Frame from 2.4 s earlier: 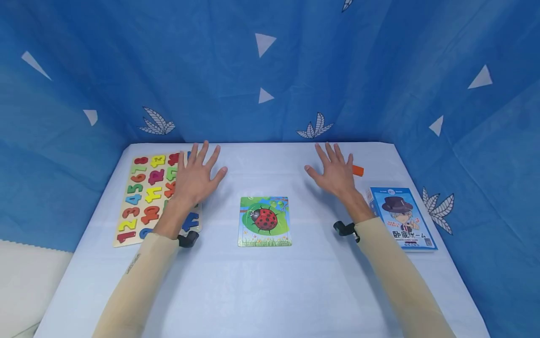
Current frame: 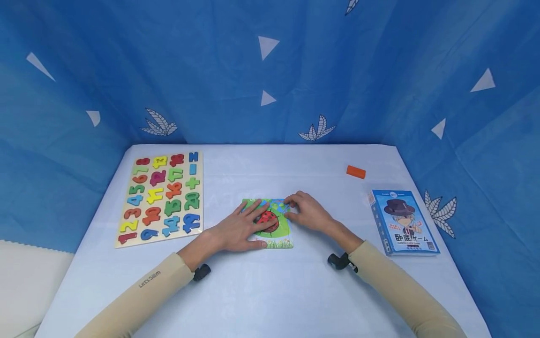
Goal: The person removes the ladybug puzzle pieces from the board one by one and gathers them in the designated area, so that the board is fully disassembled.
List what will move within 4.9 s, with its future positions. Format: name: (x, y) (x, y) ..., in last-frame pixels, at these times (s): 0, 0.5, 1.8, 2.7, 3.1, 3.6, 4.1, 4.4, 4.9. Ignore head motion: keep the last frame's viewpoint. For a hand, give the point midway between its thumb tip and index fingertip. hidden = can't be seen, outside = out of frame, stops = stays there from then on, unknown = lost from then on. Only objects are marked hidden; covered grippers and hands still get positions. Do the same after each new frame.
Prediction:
blue and green corner puzzle piece: (280, 207) (280, 208) (280, 207) (281, 207) (281, 207) (287, 207) (309, 203) (319, 203) (327, 205)
right hand: (284, 211) (284, 211) (285, 206) (283, 204) (283, 205) (292, 202) (313, 198) (323, 198) (332, 200)

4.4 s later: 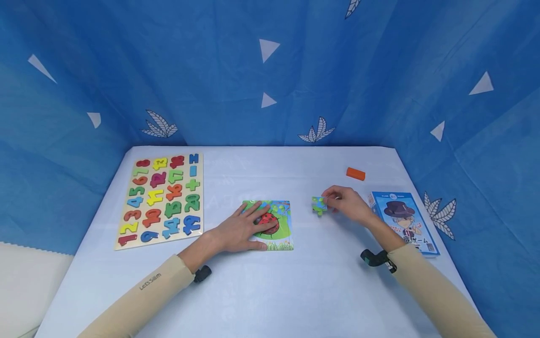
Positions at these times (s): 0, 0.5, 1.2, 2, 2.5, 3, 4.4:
blue and green corner puzzle piece: (319, 205) (327, 206) (335, 208) stops
right hand: (323, 199) (332, 201) (339, 203) (341, 203) (340, 204) (340, 205) (323, 201)

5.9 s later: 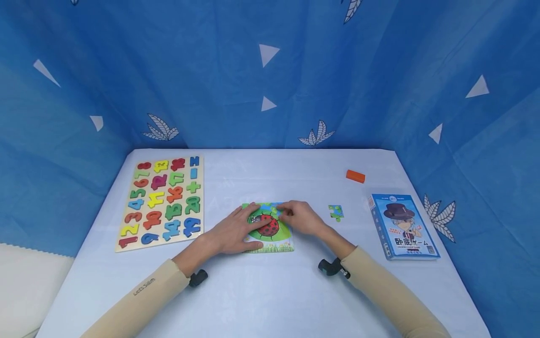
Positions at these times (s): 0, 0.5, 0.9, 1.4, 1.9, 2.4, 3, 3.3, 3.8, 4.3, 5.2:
blue, green and red puzzle piece: (267, 210) (267, 210) (267, 210) (267, 210) (267, 210) (267, 210) (267, 210) (267, 210) (267, 211) (267, 211) (283, 211)
right hand: (277, 214) (276, 215) (276, 215) (276, 215) (276, 215) (276, 214) (276, 214) (275, 214) (274, 214) (274, 215) (289, 208)

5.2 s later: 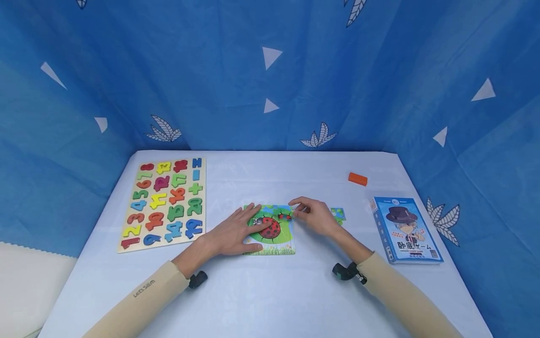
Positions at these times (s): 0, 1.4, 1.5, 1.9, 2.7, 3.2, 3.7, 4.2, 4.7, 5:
blue, green and red puzzle piece: (285, 213) (316, 213) (318, 214) stops
right hand: (291, 210) (322, 209) stops

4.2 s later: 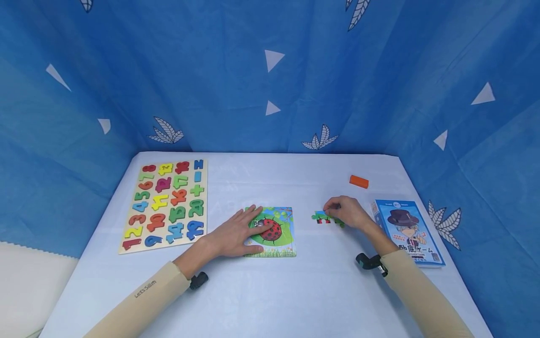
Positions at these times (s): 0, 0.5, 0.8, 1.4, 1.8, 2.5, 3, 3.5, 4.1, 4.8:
right hand: (326, 213) (327, 212) (327, 213) (326, 211) (318, 212) (281, 218) (265, 223) stops

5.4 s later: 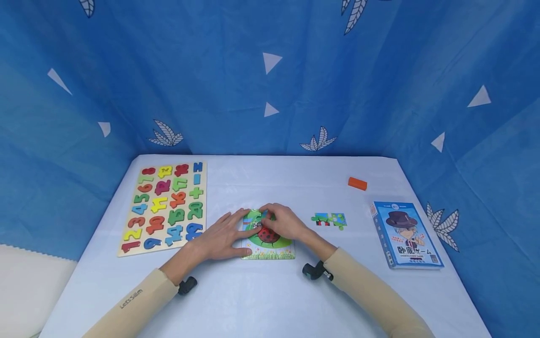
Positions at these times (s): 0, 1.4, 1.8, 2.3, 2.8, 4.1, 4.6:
green puzzle piece with ladybug eyes: (253, 217) (254, 217) (266, 213) (296, 214) (306, 217) stops
right hand: (259, 217) (258, 214) (270, 209) (300, 210) (310, 213) stops

